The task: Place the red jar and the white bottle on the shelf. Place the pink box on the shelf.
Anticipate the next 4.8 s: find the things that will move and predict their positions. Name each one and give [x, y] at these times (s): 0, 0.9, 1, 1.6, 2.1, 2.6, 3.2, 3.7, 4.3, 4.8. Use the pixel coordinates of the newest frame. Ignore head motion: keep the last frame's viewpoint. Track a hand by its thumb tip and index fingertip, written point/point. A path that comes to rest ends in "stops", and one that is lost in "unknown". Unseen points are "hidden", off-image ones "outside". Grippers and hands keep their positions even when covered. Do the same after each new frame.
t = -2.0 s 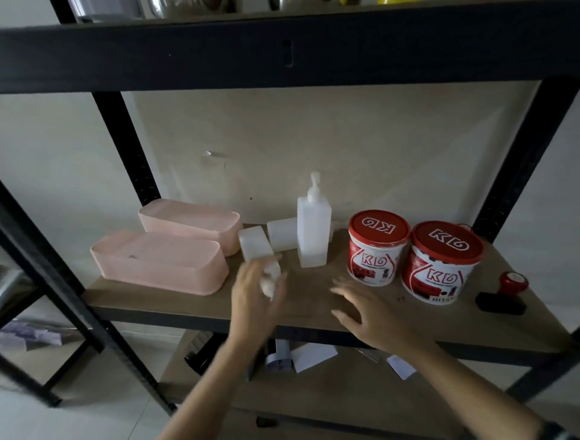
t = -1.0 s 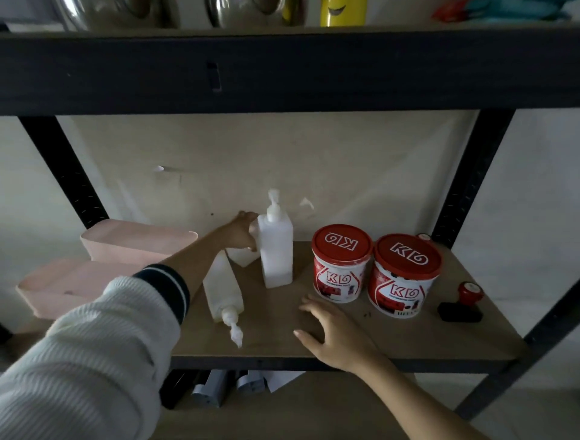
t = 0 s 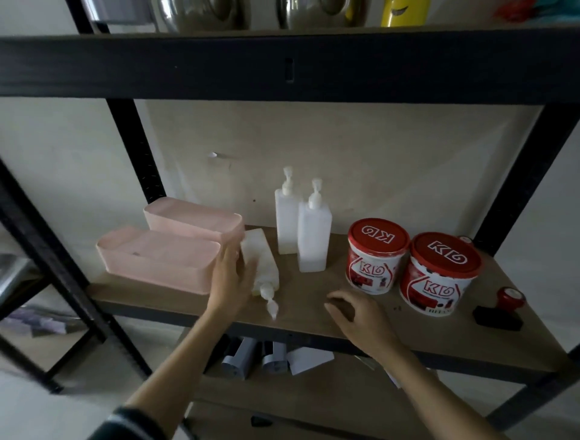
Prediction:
pump bottle with yellow liquid: [260, 261] [245, 239] [245, 234] [247, 226] [248, 219] stops
pink plastic box: [195, 221] [195, 221] [195, 221] [195, 221] [195, 221] [182, 219] [183, 217] [180, 221] [181, 223] [187, 220]
left hand: [255, 255]/[245, 235] [244, 320]/[238, 301] [245, 320]/[238, 301] [245, 319]/[239, 298] [227, 309]/[225, 290] [169, 275]/[113, 250] [156, 283]/[108, 263] stops
right hand: [324, 306]/[324, 295] [248, 216]/[250, 210] [245, 195]/[246, 194] [232, 191]/[241, 168] [235, 265]/[228, 251] [190, 229]/[201, 214] [179, 220]/[184, 208] [194, 215]/[197, 222] [173, 215]/[190, 214] [206, 210]/[198, 206]

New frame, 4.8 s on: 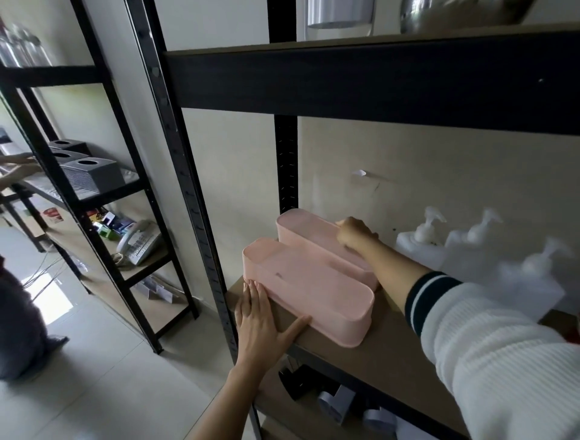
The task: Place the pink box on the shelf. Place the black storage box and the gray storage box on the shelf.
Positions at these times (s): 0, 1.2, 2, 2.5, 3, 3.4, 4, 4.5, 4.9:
pink plastic box: [308, 291] [305, 292] [308, 275] [311, 280] [307, 273] [307, 273] [307, 273] [307, 273] hidden
left hand: [307, 315]/[254, 277] [284, 343]/[260, 306] [292, 345]/[259, 308] [298, 342]/[258, 308] [316, 334]/[268, 307] [361, 398]/[323, 348] outside outside/[315, 414] outside/[316, 419]
right hand: [350, 234]/[336, 227] [357, 298]/[355, 300] [362, 296]/[365, 285] [372, 288]/[359, 312] [381, 334]/[391, 310] [401, 413]/[388, 402] outside outside/[365, 437] outside

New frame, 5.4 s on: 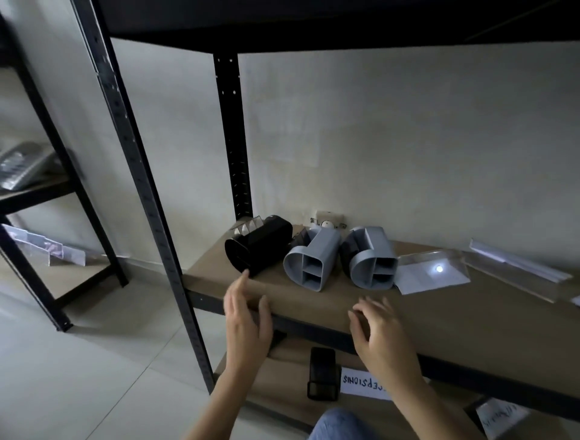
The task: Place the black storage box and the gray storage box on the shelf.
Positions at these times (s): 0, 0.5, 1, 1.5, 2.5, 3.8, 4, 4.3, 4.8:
black desk organizer with clear trays: [259, 244] [260, 244] [249, 239] stops
gray desk organizer: [313, 258] [313, 258] [313, 258] [313, 258] [305, 247] [312, 254] [314, 253] stops
left hand: [264, 296]/[248, 271] [264, 268]/[231, 232] [258, 227]/[231, 198] [284, 268]/[267, 251] [288, 294]/[274, 274] [313, 286]/[274, 253] [322, 282]/[297, 251] [337, 286]/[289, 243] [320, 306]/[296, 294]
right hand: [352, 318]/[354, 320] [353, 316]/[354, 317] [354, 318]/[354, 317] [343, 315]/[346, 307] [326, 233]/[318, 222] [305, 251]/[313, 220] [308, 252]/[314, 222] [310, 249]/[318, 216] [372, 276]/[367, 241]

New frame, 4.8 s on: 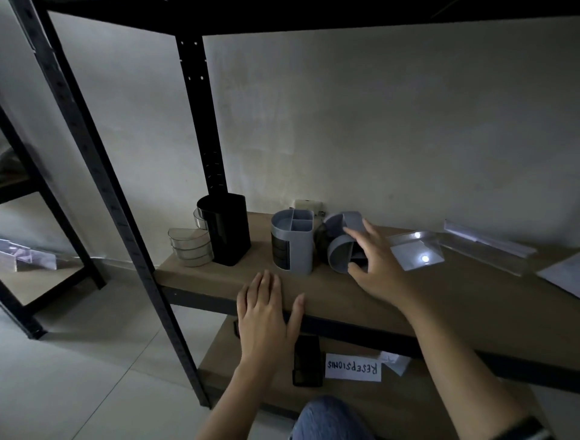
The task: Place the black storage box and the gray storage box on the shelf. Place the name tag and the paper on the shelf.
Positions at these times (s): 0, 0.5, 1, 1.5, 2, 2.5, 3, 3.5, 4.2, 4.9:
gray desk organizer: [344, 241] [344, 243] [354, 241] [347, 259] [352, 257] [343, 254] stops
acrylic ALEXANDER name plate: [416, 251] [416, 251] [416, 251] [416, 251] [416, 251] [416, 251] [403, 259] [394, 255] [407, 250] [408, 255]
left hand: [298, 295]/[275, 285] [297, 297]/[273, 286] [298, 295]/[274, 286] [328, 313]/[291, 279] [370, 297]/[324, 251] [348, 295]/[317, 268] [336, 304]/[322, 300] [335, 306]/[323, 296] [374, 307]/[364, 296] [433, 305]/[413, 280]
right hand: [349, 262]/[343, 227] [360, 242]/[346, 227] [363, 214]/[350, 218] [362, 217]/[352, 222] [368, 258]/[364, 241] [362, 276]/[365, 255] [439, 253]/[447, 256] [420, 258]/[427, 243] [450, 250]/[449, 242] [444, 227]/[440, 238]

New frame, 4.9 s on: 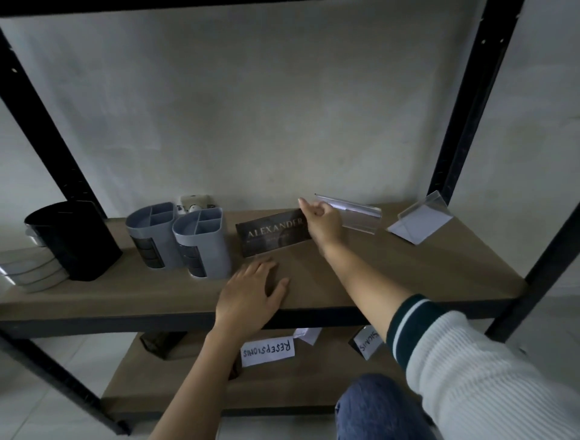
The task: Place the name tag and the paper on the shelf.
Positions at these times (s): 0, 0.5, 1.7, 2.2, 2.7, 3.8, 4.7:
acrylic name holder with white card: [420, 220] [417, 221] [423, 219] [424, 218] [447, 223] [431, 215] [433, 228]
left hand: [286, 275]/[276, 255] [359, 214]/[350, 214] [381, 221]/[346, 210] [391, 268]/[365, 240] [393, 269]/[366, 241] [385, 276]/[363, 248] [395, 320]/[388, 295]
right hand: [301, 200]/[304, 211] [445, 196]/[437, 197] [460, 215]/[459, 212] [407, 230]/[430, 205] [469, 227]/[458, 219] [396, 249]/[402, 228] [434, 287]/[431, 286]

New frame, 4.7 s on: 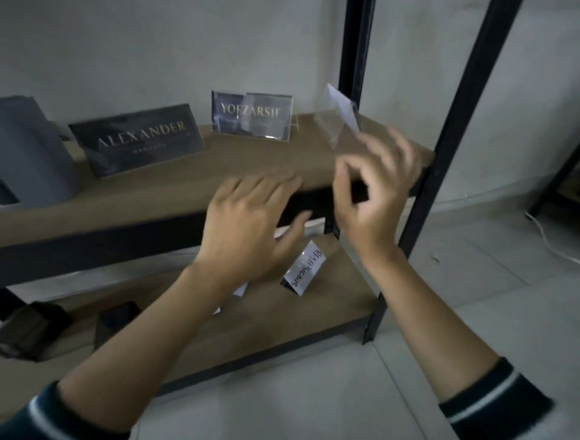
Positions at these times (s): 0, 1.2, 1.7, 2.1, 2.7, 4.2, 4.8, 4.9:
folded RESEPSIONIS paper sign with dark base: [304, 267] [307, 263] [314, 260] [306, 271] stops
folded paper sign with thin lettering: [241, 289] [241, 289] [241, 289] [241, 289] [243, 266] [258, 279] stops
white RESEPSIONIS paper sign with bold lettering: [182, 313] [182, 313] [182, 313] [182, 313] [182, 313] [184, 314] [192, 300] [192, 303]
left hand: [304, 207]/[295, 183] [264, 336]/[258, 311] [264, 337]/[257, 312] [263, 332]/[257, 307] [239, 282]/[229, 268] [198, 311]/[183, 299] [211, 303]/[202, 282] [208, 296]/[198, 284]
right hand: [344, 156]/[341, 159] [306, 279]/[314, 267] [327, 274]/[323, 262] [319, 294]/[322, 265] [308, 291]/[333, 266] [308, 293]/[325, 274] [307, 298]/[323, 279] [307, 299]/[321, 281]

